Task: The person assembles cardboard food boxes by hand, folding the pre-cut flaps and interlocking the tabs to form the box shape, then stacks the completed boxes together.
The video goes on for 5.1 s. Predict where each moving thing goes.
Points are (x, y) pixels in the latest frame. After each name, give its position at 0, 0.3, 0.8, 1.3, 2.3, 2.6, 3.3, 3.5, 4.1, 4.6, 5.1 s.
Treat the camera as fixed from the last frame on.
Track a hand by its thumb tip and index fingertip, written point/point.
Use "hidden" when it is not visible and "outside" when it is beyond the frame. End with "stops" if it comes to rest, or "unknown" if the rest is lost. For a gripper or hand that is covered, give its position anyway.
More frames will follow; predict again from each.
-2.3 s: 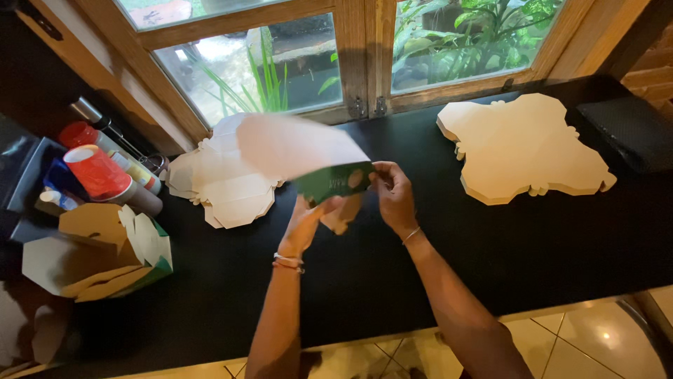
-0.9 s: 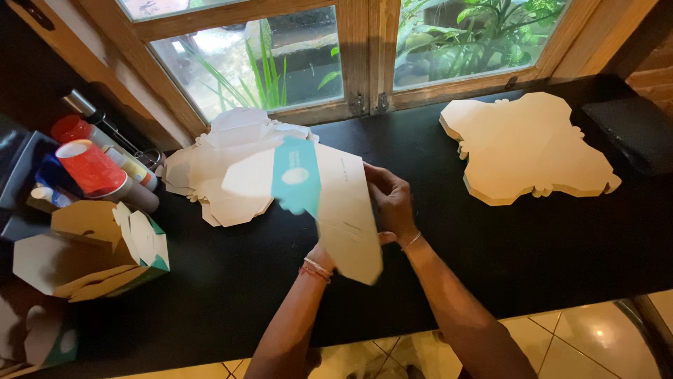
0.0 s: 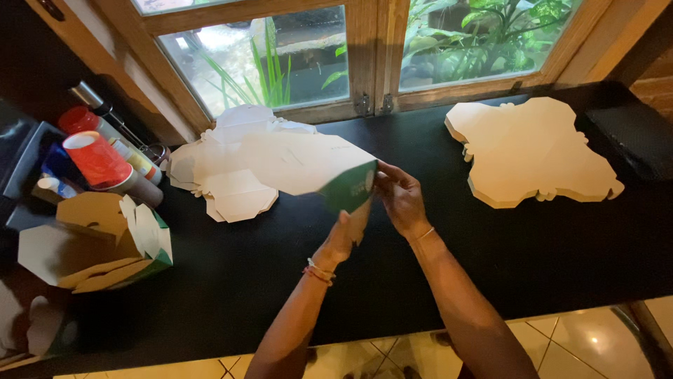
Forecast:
teal and white cardboard food box: (331, 179) (341, 182) (328, 182) (327, 162) (348, 167) stops
left hand: (360, 213)/(384, 208) (376, 219)/(384, 191) (317, 188)/(362, 182) (305, 191)/(320, 172) (357, 179)/(355, 198) (351, 189)/(363, 192) (357, 197)/(358, 175) (356, 196)/(358, 180) (364, 198)/(367, 179) (363, 203)/(367, 187) (363, 202)/(364, 184)
right hand: (380, 176)/(375, 161) (385, 178)/(382, 172) (378, 176)/(378, 170) (380, 175)/(381, 170) (377, 176)/(386, 171) (379, 178)/(387, 173) (374, 180)/(386, 175) (375, 177)/(386, 173) (378, 173)/(384, 171) (375, 177)/(377, 174) (373, 185)/(369, 171)

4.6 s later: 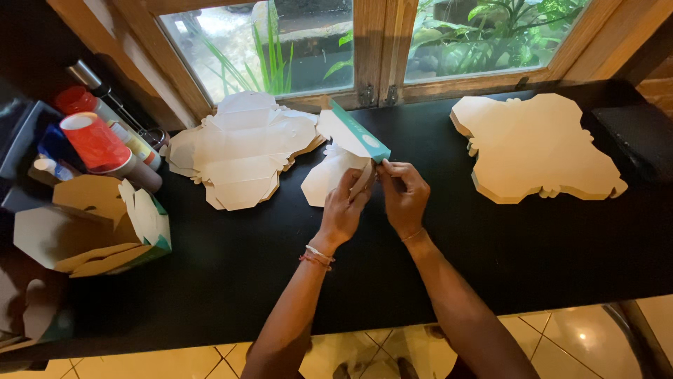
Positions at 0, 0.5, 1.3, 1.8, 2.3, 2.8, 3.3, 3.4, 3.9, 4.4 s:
teal and white cardboard food box: (345, 154) (347, 153) (334, 133) (348, 141) (335, 151) (344, 143) (348, 142) (348, 143) (337, 146) (344, 143)
left hand: (365, 193)/(369, 177) (365, 192)/(366, 174) (337, 167)/(336, 152) (371, 190)/(369, 185) (336, 167)/(339, 183) (342, 170)/(347, 188) (350, 173)/(350, 184) (353, 171)/(353, 180) (347, 164)/(350, 164) (357, 182)/(362, 179)
right hand: (378, 167)/(380, 164) (375, 175)/(372, 160) (363, 175)/(366, 167) (373, 175)/(385, 163) (360, 183)/(361, 167) (357, 184)/(372, 180) (364, 182)/(375, 184) (365, 183)/(376, 183) (362, 180)/(366, 173) (363, 172)/(385, 154)

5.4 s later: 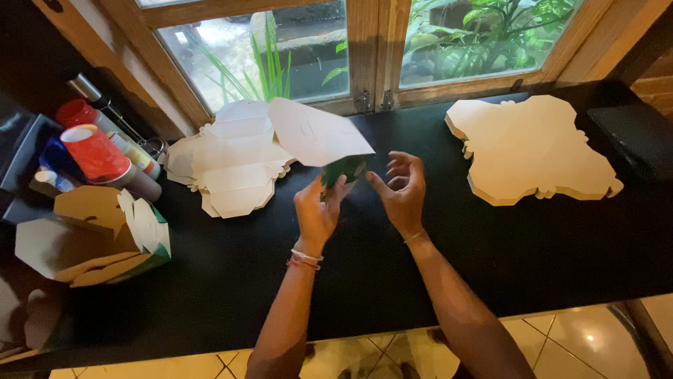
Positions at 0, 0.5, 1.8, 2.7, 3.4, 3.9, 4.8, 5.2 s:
teal and white cardboard food box: (328, 149) (360, 156) (344, 161) (353, 139) (326, 153) (324, 162) (332, 189) (325, 182)
left hand: (343, 178)/(342, 175) (365, 192)/(367, 188) (346, 184)/(337, 173) (347, 185)/(332, 167) (326, 169)/(320, 165) (350, 186)/(344, 178) (364, 200)/(344, 188) (376, 194)/(354, 199)
right hand: (367, 174)/(393, 154) (362, 182)/(365, 159) (368, 183)/(358, 178) (373, 172)/(378, 179) (365, 181)/(366, 185) (373, 173)/(374, 170) (377, 182)/(364, 163) (371, 181)/(368, 166)

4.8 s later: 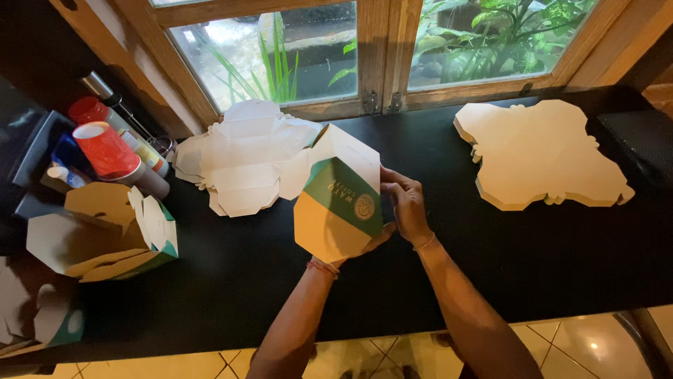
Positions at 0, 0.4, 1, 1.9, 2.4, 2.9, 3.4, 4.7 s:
teal and white cardboard food box: (336, 192) (330, 185) (350, 158) (347, 158) (347, 159) (336, 157) stops
left hand: (369, 203)/(349, 191) (381, 197)/(359, 202) (379, 198)/(384, 177) (358, 181)/(352, 181) (361, 184)/(353, 185) (349, 176)/(337, 170) (352, 187)/(338, 165) (358, 187)/(349, 166)
right hand: (382, 185)/(369, 166) (376, 184)/(373, 170) (384, 177)/(388, 174) (367, 189)/(378, 189) (373, 188)/(382, 191) (363, 188)/(367, 184) (364, 186)/(378, 173) (369, 184)/(381, 181)

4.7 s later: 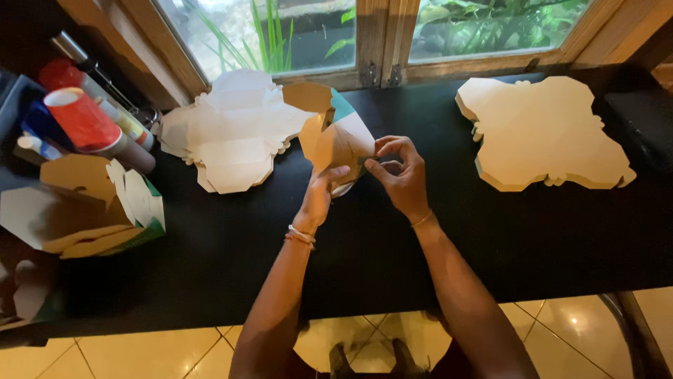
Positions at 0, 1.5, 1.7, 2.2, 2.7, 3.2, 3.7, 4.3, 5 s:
left hand: (354, 162)/(346, 140) (367, 164)/(338, 175) (360, 162)/(343, 177) (356, 161)/(336, 181) (362, 162)/(344, 178) (354, 153)/(349, 155) (356, 156)/(349, 148) (384, 181)/(377, 170) (352, 155)/(343, 157)
right hand: (366, 159)/(379, 156) (366, 165)/(370, 166) (364, 165)/(369, 163) (365, 161)/(368, 163) (366, 161)/(368, 161) (362, 162)/(371, 153) (365, 161)/(388, 138) (381, 148)/(385, 128) (355, 167)/(377, 132)

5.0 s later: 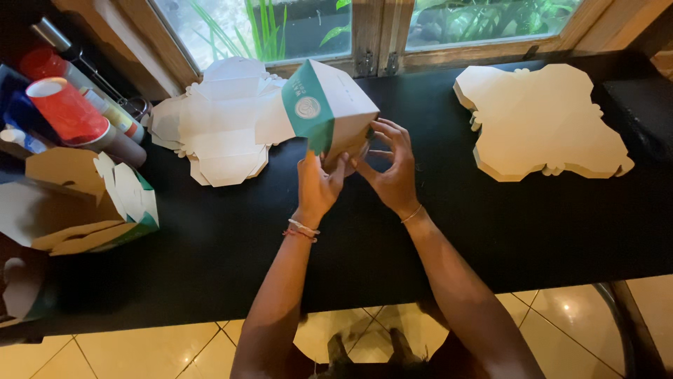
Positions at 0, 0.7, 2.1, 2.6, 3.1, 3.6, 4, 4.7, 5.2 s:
teal and white cardboard food box: (328, 113) (339, 114) (347, 130) (347, 127) (350, 131) (352, 146) (356, 148) (347, 143) (353, 141)
left hand: (349, 146)/(339, 148) (348, 151)/(352, 161) (349, 154)/(340, 150) (348, 151)/(349, 149) (350, 141)/(306, 107) (363, 155)/(344, 150) (372, 165)/(353, 176) (367, 157)/(353, 165) (359, 155)/(354, 162)
right hand: (352, 158)/(374, 122) (354, 156)/(358, 130) (359, 151)/(359, 144) (361, 149)/(358, 145) (385, 136)/(383, 132) (390, 130)/(388, 137) (392, 130)/(391, 138) (386, 135)/(384, 125) (382, 137)/(391, 125)

